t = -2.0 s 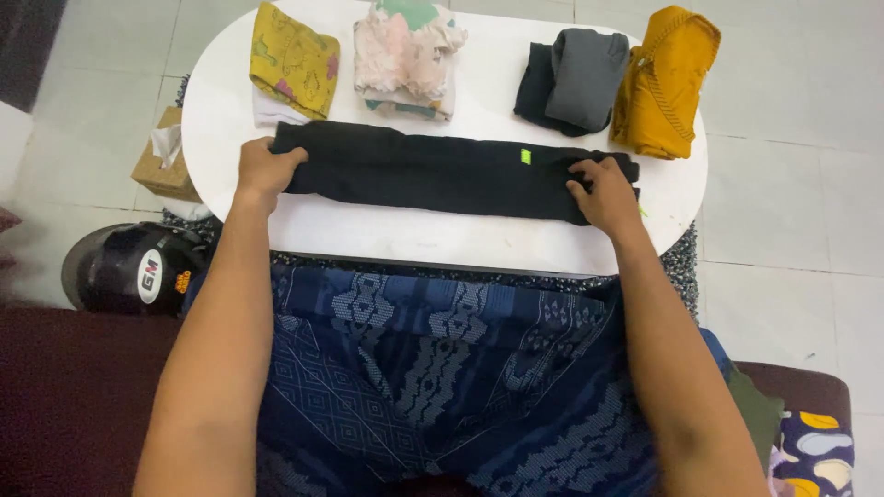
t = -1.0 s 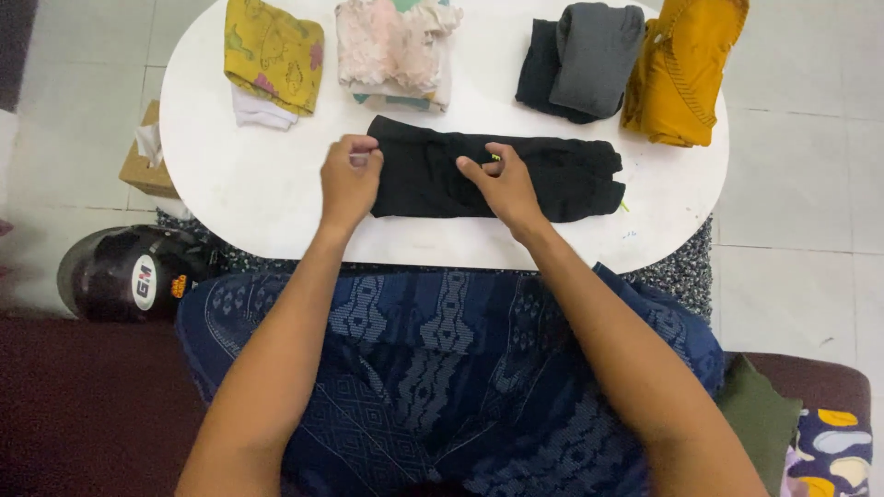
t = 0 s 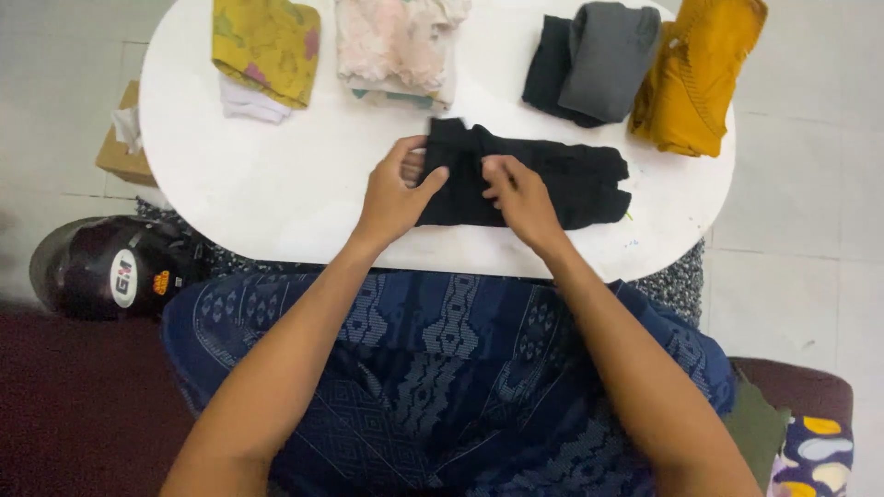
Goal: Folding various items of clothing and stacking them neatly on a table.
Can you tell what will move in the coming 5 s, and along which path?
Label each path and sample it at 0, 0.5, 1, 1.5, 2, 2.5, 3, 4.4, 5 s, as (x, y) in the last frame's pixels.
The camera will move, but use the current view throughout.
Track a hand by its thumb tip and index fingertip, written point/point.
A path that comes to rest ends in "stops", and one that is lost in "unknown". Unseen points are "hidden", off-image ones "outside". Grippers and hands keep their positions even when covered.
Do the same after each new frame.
black garment: (522, 177) (527, 176) (515, 187) (509, 170) (509, 176) (494, 182) (485, 182) (475, 165) (608, 193)
left hand: (448, 168)/(428, 138) (456, 186)/(454, 170) (501, 188)/(466, 169) (501, 173)/(513, 163) (506, 210)/(495, 181) (498, 211)/(500, 196) (500, 215)/(501, 192) (473, 145)/(442, 130) (607, 185)/(577, 173)
right hand: (485, 162)/(483, 162) (527, 151)/(539, 134) (505, 170)/(519, 161) (502, 160)/(519, 160) (540, 159)/(539, 168) (522, 148)/(516, 161) (512, 173)/(508, 160) (489, 155)/(519, 129) (618, 196)/(652, 155)

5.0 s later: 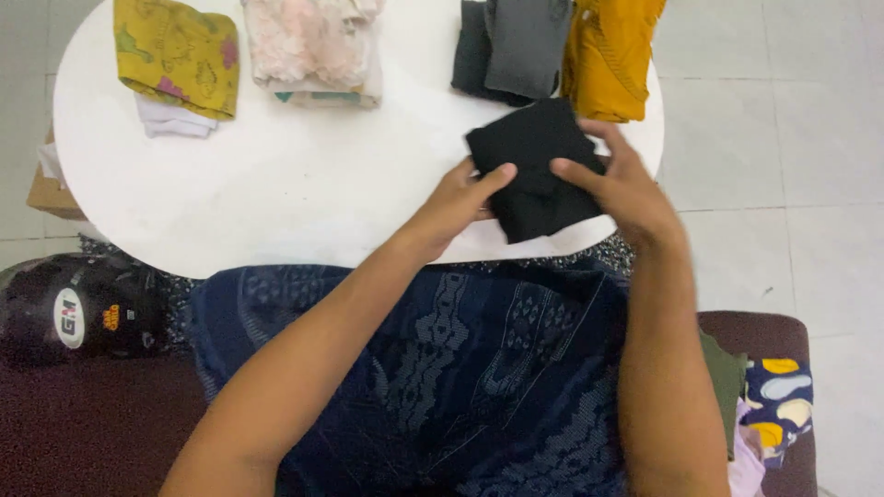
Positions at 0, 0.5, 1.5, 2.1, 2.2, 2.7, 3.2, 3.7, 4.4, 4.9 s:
black garment: (536, 168) (606, 183) (612, 187) stops
yellow dinosaur-print garment: (177, 58) (177, 58) (171, 58) (202, 101) (305, 169) (382, 189) (381, 185) (363, 185) (355, 186) (360, 191)
left hand: (523, 159)/(503, 153) (543, 189)/(534, 179) (162, 69)/(108, 37) (281, 145)/(252, 115) (361, 198)/(354, 173) (314, 199)/(291, 177) (305, 200)/(278, 167) (333, 211)/(331, 217) (344, 223)/(338, 160) (338, 214)/(340, 182)
right hand: (542, 170)/(572, 127) (625, 174)/(663, 150) (390, 99)/(387, 106) (351, 120)/(353, 123) (369, 117)/(367, 132) (433, 149)/(438, 127) (496, 168)/(491, 128) (419, 213)/(424, 204) (429, 173)/(440, 112) (441, 159)/(435, 154)

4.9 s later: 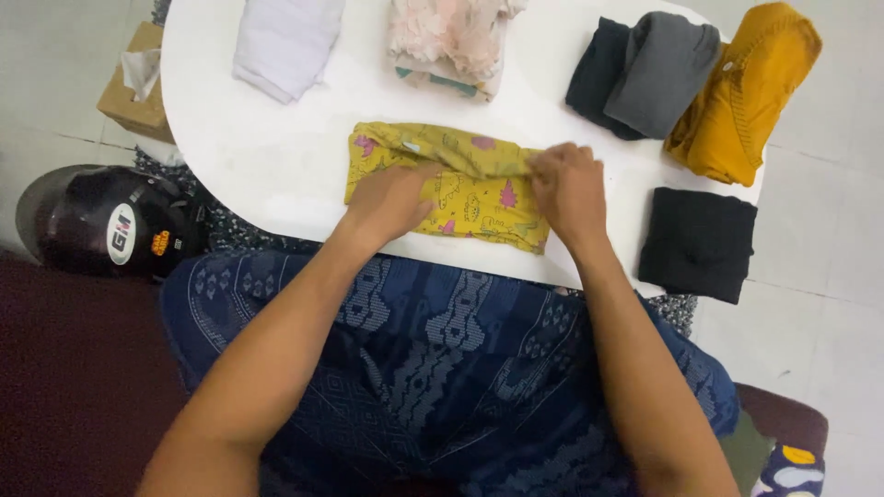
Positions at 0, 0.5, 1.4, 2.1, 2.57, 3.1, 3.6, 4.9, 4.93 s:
yellow dinosaur-print garment: (449, 185) (453, 185) (481, 171) (495, 182) (491, 199) (496, 155) (491, 189) (470, 191) (469, 192)
left hand: (429, 205)/(435, 172) (439, 169)/(439, 158) (406, 142)/(411, 132) (404, 186)/(407, 186) (415, 185)/(410, 167) (385, 157)/(397, 145) (409, 161)/(393, 145) (502, 228)/(516, 198) (500, 231)/(513, 199)
right hand: (536, 173)/(531, 166) (522, 183)/(523, 173) (562, 172)/(572, 162) (575, 207)/(585, 195) (555, 190)/(562, 175) (580, 187)/(591, 180) (569, 197)/(573, 180) (551, 203)/(568, 193) (550, 202)/(570, 187)

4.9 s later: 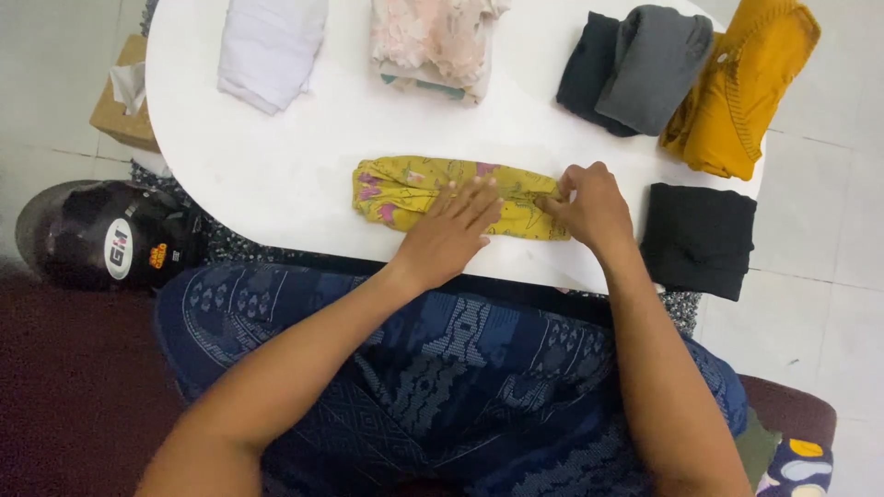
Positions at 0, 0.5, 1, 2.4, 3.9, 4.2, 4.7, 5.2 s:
yellow dinosaur-print garment: (460, 197) (461, 199) (445, 195) (447, 184) (480, 183) (484, 182) (489, 185) (480, 182)
left hand: (492, 236)/(505, 203) (509, 235)/(525, 201) (496, 179)/(503, 162) (487, 201)/(468, 212) (444, 173)/(448, 151) (456, 182)/(446, 198) (461, 184)/(456, 191) (455, 192)/(443, 202)
right hand: (542, 204)/(562, 189) (544, 205)/(558, 195) (525, 173)/(527, 175) (493, 201)/(485, 183) (499, 180)/(520, 157) (510, 177)/(515, 189) (507, 176)/(508, 192) (503, 199)/(512, 199)

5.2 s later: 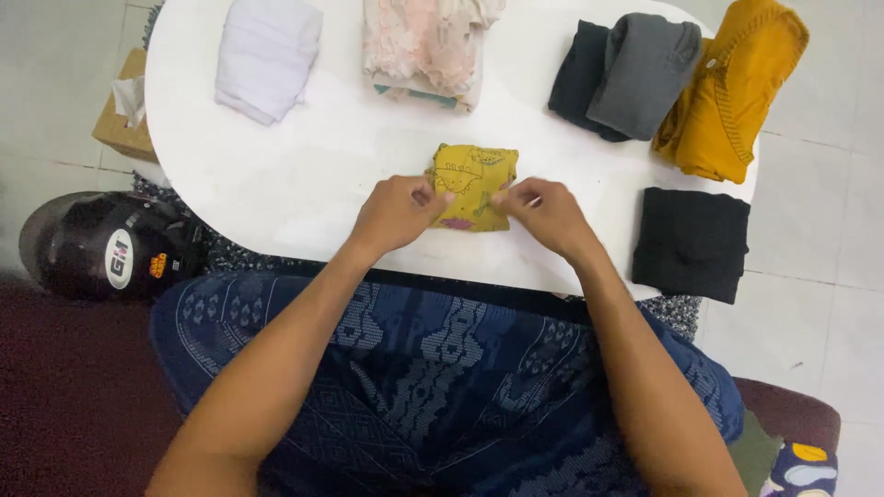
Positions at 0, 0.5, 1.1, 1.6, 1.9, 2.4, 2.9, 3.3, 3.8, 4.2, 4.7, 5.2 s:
yellow dinosaur-print garment: (472, 186) (471, 187) (474, 181) (483, 193) (484, 192) (484, 191) (491, 185) (493, 185) (479, 199) (483, 194) (480, 195) (496, 202)
left hand: (447, 196)/(437, 206) (433, 199)/(425, 198) (459, 198)/(452, 149) (465, 190)/(444, 160) (458, 182)/(439, 167) (466, 187)/(445, 181) (463, 187)/(452, 182) (469, 184)/(451, 170) (463, 177)/(449, 183) (455, 178)/(451, 190) (464, 178)/(445, 179) (497, 186)/(474, 181)
right hand: (496, 203)/(505, 203) (505, 220)/(509, 225) (494, 203)/(491, 164) (502, 188)/(514, 173) (510, 173)/(523, 164) (508, 175)/(522, 170) (516, 169)/(516, 170) (515, 173)/(528, 150) (506, 174)/(519, 158) (503, 172)/(517, 141) (498, 173)/(506, 177) (500, 183)/(520, 192)

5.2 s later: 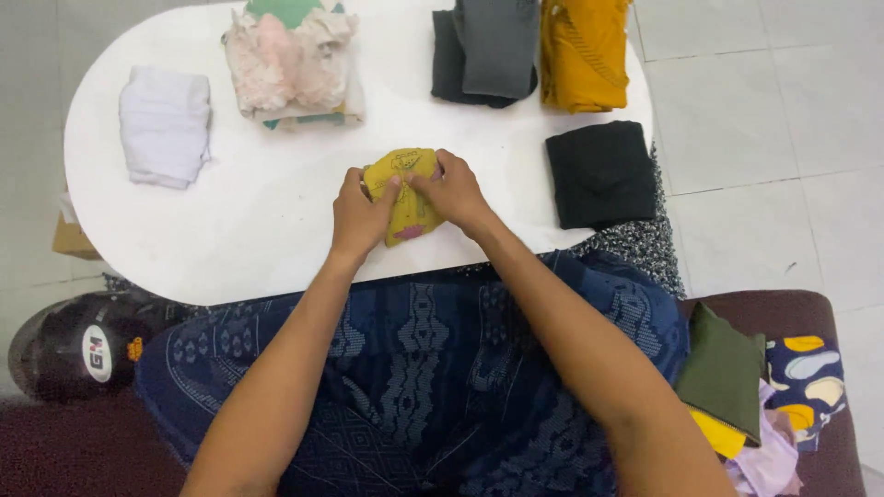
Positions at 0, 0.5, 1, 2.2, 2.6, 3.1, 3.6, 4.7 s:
yellow dinosaur-print garment: (405, 193) (502, 147) (653, 150) (585, 173) stops
white garment: (164, 127) (164, 127) (164, 127) (164, 127) (163, 132) (359, 199) (371, 197) (381, 185)
left hand: (398, 178)/(382, 182) (501, 120)/(478, 116) (541, 171)/(527, 161) (224, 152)/(186, 127) (144, 143)/(141, 140) (325, 196)/(350, 163) (385, 219)/(343, 152) (341, 203)/(325, 194)
right hand: (404, 175)/(427, 178) (579, 110)/(533, 133) (649, 134)/(647, 115) (560, 96)/(565, 98) (440, 125)/(442, 125) (400, 174)/(392, 176) (389, 180)/(386, 163) (415, 211)/(420, 201)

